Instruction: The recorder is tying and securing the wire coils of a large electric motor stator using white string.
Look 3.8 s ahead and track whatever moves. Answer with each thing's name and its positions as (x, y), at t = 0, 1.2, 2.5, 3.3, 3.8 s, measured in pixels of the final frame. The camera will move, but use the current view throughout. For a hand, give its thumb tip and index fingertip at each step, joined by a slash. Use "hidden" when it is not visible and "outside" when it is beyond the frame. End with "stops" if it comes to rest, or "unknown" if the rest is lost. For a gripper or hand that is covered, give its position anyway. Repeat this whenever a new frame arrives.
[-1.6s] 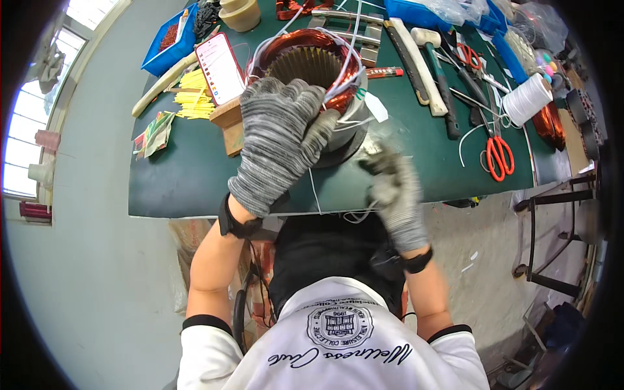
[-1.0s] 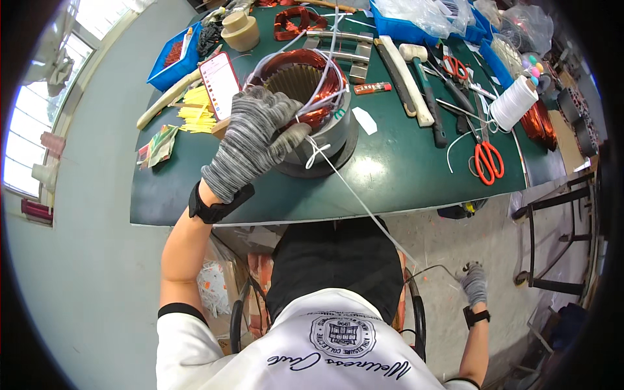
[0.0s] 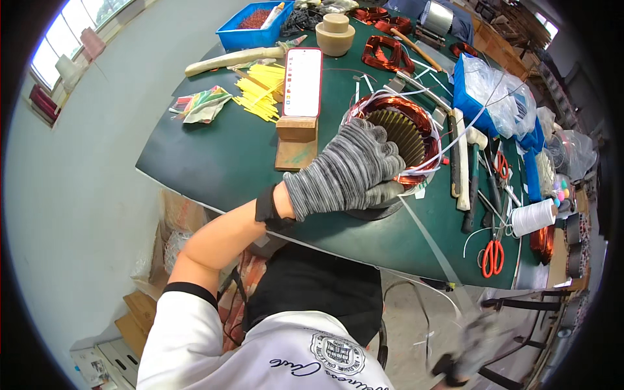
motor stator with copper coils: (390, 151) (399, 160) (392, 153) (398, 155) (391, 155)
white lacing string: (431, 244) (386, 260) (368, 240) (412, 267) (404, 228)
left hand: (395, 193)/(395, 167) (392, 185)/(417, 106) (389, 187)/(400, 177) stops
right hand: (473, 325)/(466, 318) (443, 153)/(441, 121) (368, 281)/(365, 265) (420, 383)/(426, 381) (412, 247)/(404, 268)

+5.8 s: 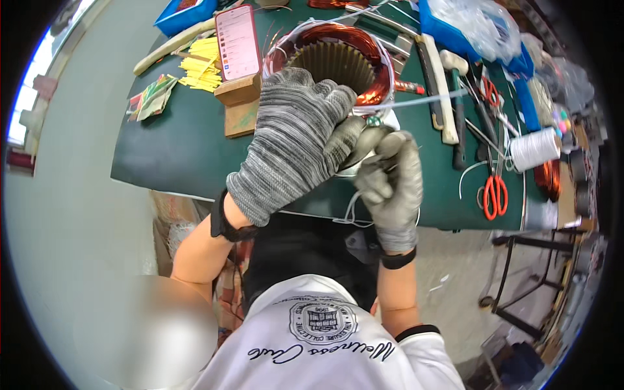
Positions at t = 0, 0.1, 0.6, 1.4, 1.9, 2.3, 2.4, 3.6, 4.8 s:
white lacing string: (351, 213) (365, 218) (399, 210) (371, 249) (369, 228) (360, 237) (360, 246) (372, 235) (371, 213)
left hand: (350, 127)/(350, 98) (347, 122)/(346, 95) (334, 126)/(337, 97) (334, 127)/(360, 113) (329, 133)/(359, 119) (327, 124)/(351, 112) (324, 121)/(345, 115) (325, 118)/(344, 117) (343, 138)/(366, 119)
right hand: (414, 149)/(387, 146) (399, 161)/(384, 153) (460, 284)/(460, 277) (409, 121)/(416, 112) (365, 68)/(380, 52) (356, 44)/(361, 38) (379, 83)/(373, 65) (404, 97)/(403, 63) (377, 0)/(362, 11)

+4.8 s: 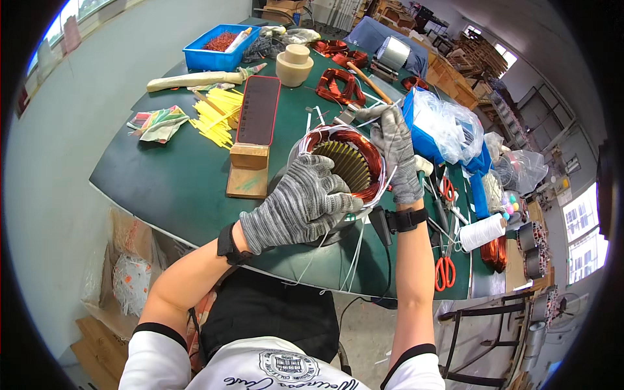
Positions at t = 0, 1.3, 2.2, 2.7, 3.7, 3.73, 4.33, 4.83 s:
white lacing string: (346, 278) (351, 287) (356, 294) (360, 281) (360, 291) (359, 292) (298, 267) (337, 274)
left hand: (336, 216)/(358, 204) (324, 204)/(347, 178) (330, 209)/(355, 197) (332, 206)/(351, 199) (330, 205)/(340, 198) (329, 203)/(339, 197) (320, 203)/(320, 195) (326, 210)/(329, 204)
right hand: (384, 114)/(370, 120) (382, 155)/(369, 147) (369, 197)/(374, 183) (394, 204)/(397, 197) (411, 227)/(420, 200) (409, 231)/(416, 204) (348, 221)/(368, 198) (366, 219)/(353, 185)

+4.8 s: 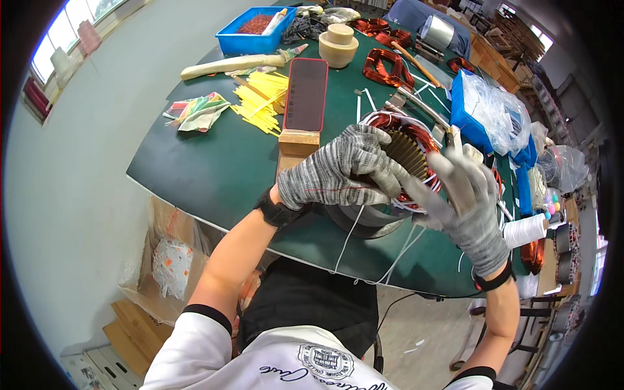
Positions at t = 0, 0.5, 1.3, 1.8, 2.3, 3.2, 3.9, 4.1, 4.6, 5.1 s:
white lacing string: (390, 271) (389, 264) (381, 273) (446, 238) (376, 246) (394, 246) (389, 276) (388, 278) (388, 273) (394, 256)
left hand: (384, 205)/(387, 199) (379, 201)/(387, 191) (378, 196)/(383, 188) (371, 190)/(378, 182) (371, 200)/(376, 192) (393, 202)/(396, 192) (395, 196)/(406, 193) (401, 204)/(411, 192) (410, 199)/(405, 196) (400, 200)/(389, 191)
right hand: (421, 213)/(413, 180) (402, 213)/(404, 179) (427, 243)/(433, 236) (501, 338)/(505, 323) (449, 348)/(454, 340) (412, 220)/(427, 212) (457, 221)/(428, 211) (452, 228)/(422, 224) (445, 229)/(422, 229) (452, 233)/(431, 236)

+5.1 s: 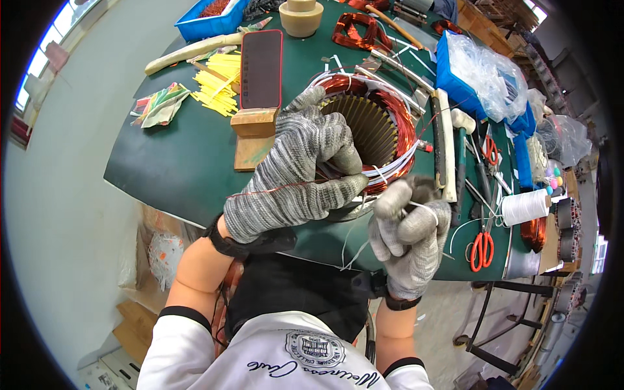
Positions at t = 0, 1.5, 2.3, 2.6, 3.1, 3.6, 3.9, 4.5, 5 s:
white lacing string: (349, 255) (341, 263) (351, 268) (343, 250) (368, 189) (333, 247) (334, 253) (338, 245) (337, 249)
left hand: (362, 183)/(345, 173) (335, 157)/(344, 148) (359, 194)/(372, 178) (346, 213)/(363, 202) (244, 126)/(244, 96) (309, 152)/(333, 144) (312, 154)/(339, 146) (314, 165)/(343, 159) (317, 169)/(342, 151)
right hand: (424, 229)/(400, 229) (416, 203)/(391, 205) (422, 196)/(394, 195) (351, 238)/(344, 240) (351, 238)/(343, 218) (357, 221)/(338, 216) (365, 223)/(342, 222) (345, 229)/(331, 222) (347, 220)/(333, 216)

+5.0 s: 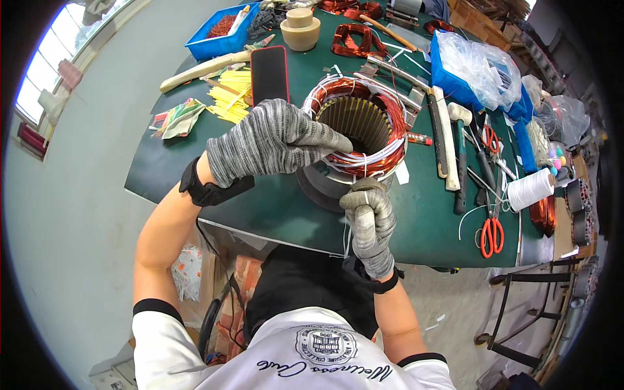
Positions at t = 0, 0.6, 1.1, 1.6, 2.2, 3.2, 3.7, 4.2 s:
left hand: (323, 161)/(344, 144) (391, 120)/(426, 126) (357, 145)/(355, 137) (325, 182)/(340, 167) (345, 166)/(365, 139) (327, 168)/(360, 156) (320, 159)/(343, 144) (304, 149)/(316, 132)

